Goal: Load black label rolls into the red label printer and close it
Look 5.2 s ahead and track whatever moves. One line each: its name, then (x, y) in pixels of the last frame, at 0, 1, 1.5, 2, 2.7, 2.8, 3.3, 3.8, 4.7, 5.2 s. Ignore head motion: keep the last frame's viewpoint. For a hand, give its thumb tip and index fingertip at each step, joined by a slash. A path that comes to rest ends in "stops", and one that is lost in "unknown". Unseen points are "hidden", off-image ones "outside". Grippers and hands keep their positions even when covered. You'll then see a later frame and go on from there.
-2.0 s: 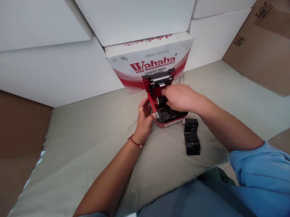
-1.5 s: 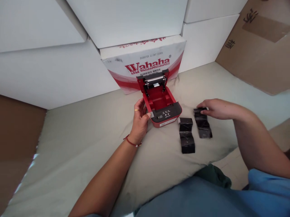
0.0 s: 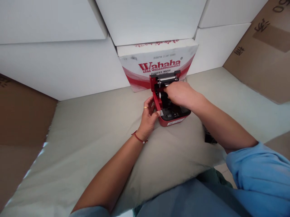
black label roll: (168, 104) (168, 105) (170, 106) (171, 103) (176, 111) (175, 112) (173, 112) (173, 112) (169, 107) (169, 108)
left hand: (160, 112)/(153, 97) (160, 112)/(154, 97) (166, 120)/(162, 105) (169, 122)/(178, 116) (169, 123)/(177, 117) (169, 123)/(172, 112) (162, 112)/(156, 99) (159, 111)/(150, 93) (161, 112)/(154, 97) (161, 111)/(154, 97)
right hand: (170, 94)/(166, 94) (169, 96)/(165, 98) (181, 126)/(174, 117) (185, 64)/(179, 54) (174, 113)/(172, 99) (173, 113)/(172, 99) (174, 113)/(171, 101) (175, 121)/(169, 117) (168, 96)/(165, 99) (170, 101)/(167, 99)

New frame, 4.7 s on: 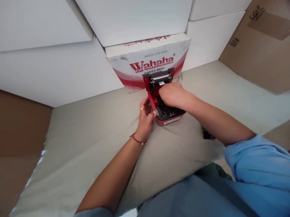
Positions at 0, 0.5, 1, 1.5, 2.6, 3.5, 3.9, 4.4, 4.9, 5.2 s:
black label roll: (208, 134) (208, 134) (208, 134) (208, 134) (179, 104) (162, 104) (165, 105) (165, 104) (168, 110) (170, 111)
black label roll: (164, 107) (165, 107) (174, 101) (190, 134) (189, 141) stops
left hand: (157, 112)/(149, 97) (156, 111)/(149, 97) (157, 111)/(149, 97) (156, 112)/(149, 98) (157, 112)/(149, 98) (157, 111)/(149, 97) (159, 117)/(156, 104) (167, 122)/(174, 117) (165, 120)/(173, 116) (165, 120)/(173, 117)
right hand: (163, 96)/(161, 98) (165, 100)/(162, 99) (176, 99)/(171, 92) (190, 119)/(185, 116) (182, 101)/(178, 96) (173, 106)/(167, 105) (179, 121)/(173, 118) (187, 81)/(178, 72) (181, 86)/(171, 90) (179, 106)/(172, 103)

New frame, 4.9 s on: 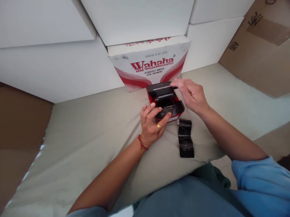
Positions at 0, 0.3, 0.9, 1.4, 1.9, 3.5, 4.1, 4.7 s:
red label printer with black lid: (165, 103) (164, 101) (164, 100) (165, 101) (162, 97) stops
black label roll: (167, 108) (168, 110) (168, 109) (168, 109) (166, 103) hidden (210, 124) (210, 124)
black label roll: (185, 137) (185, 137) (185, 137) (185, 137) (185, 137) (185, 137) (188, 132) (167, 103)
left hand: (164, 119)/(172, 115) (163, 119)/(172, 115) (151, 109)/(151, 95) (155, 110)/(143, 92) (154, 108)/(142, 92) (155, 109)/(148, 95) stops
right hand: (179, 85)/(170, 89) (177, 105)/(171, 102) (167, 113)/(168, 103) (173, 119)/(171, 112) (173, 118)/(169, 115) unknown

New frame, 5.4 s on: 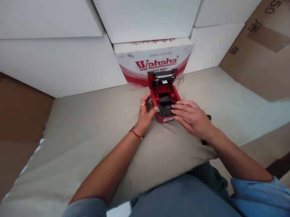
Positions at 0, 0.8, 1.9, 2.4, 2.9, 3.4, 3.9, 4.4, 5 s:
black label roll: (208, 121) (208, 121) (208, 121) (208, 121) (208, 121) (208, 121) (208, 121) (205, 129) (207, 129)
black label roll: (165, 103) (167, 102) (168, 110) (169, 109) (166, 103) (166, 101) (197, 123) (193, 134) (193, 134)
left hand: (157, 107)/(150, 95) (166, 118)/(175, 114) (157, 107)/(149, 93) (158, 108)/(145, 89) (158, 107)/(149, 94) stops
right hand: (175, 117)/(169, 112) (172, 57)/(167, 51) (174, 107)/(169, 100) (179, 123)/(172, 116) (168, 94)/(167, 97) (166, 98)/(165, 92) (195, 114)/(195, 114) (207, 118)/(202, 117) (214, 124)/(209, 121)

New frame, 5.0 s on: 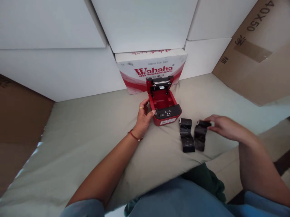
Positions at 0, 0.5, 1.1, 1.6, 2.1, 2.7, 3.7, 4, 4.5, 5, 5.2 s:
black label roll: (201, 131) (183, 119) (163, 105) (161, 106) (162, 104) (167, 110) (164, 113) (164, 113) (164, 113) (163, 109) (163, 108)
left hand: (154, 110)/(149, 99) (155, 110)/(149, 100) (155, 111)/(149, 99) (154, 110)/(150, 99) (164, 121)/(169, 115) (163, 121)/(170, 116) (153, 111)/(155, 101) (151, 109)/(142, 94) (152, 110)/(145, 96) (154, 112)/(149, 99) (154, 111)/(149, 99)

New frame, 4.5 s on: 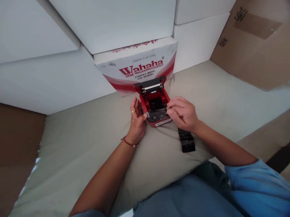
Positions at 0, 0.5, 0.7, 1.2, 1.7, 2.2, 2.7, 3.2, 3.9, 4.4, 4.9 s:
black label roll: (156, 107) (158, 108) (158, 108) (191, 107) (198, 126) stops
black label roll: (187, 140) (187, 140) (187, 140) (187, 140) (184, 131) (184, 120) (161, 105) (155, 109) (158, 106) (161, 112) (159, 114)
left hand: (146, 112)/(136, 97) (148, 113)/(142, 100) (148, 113)/(141, 100) (148, 113)/(141, 100) (148, 113)/(142, 100) (148, 113)/(142, 100) (150, 112)/(143, 99) (149, 112)/(143, 99) (159, 123)/(164, 115) (159, 124)/(162, 117) (148, 117)/(141, 102)
right hand: (167, 108)/(165, 116) (156, 100)/(155, 101) (159, 101)/(156, 102) (191, 103)/(189, 100) (184, 117)/(181, 118) (189, 118)/(183, 109) (158, 99)/(154, 95) (160, 105)/(155, 101) (165, 78)/(160, 71) (167, 104)/(161, 100) (162, 116)/(161, 102)

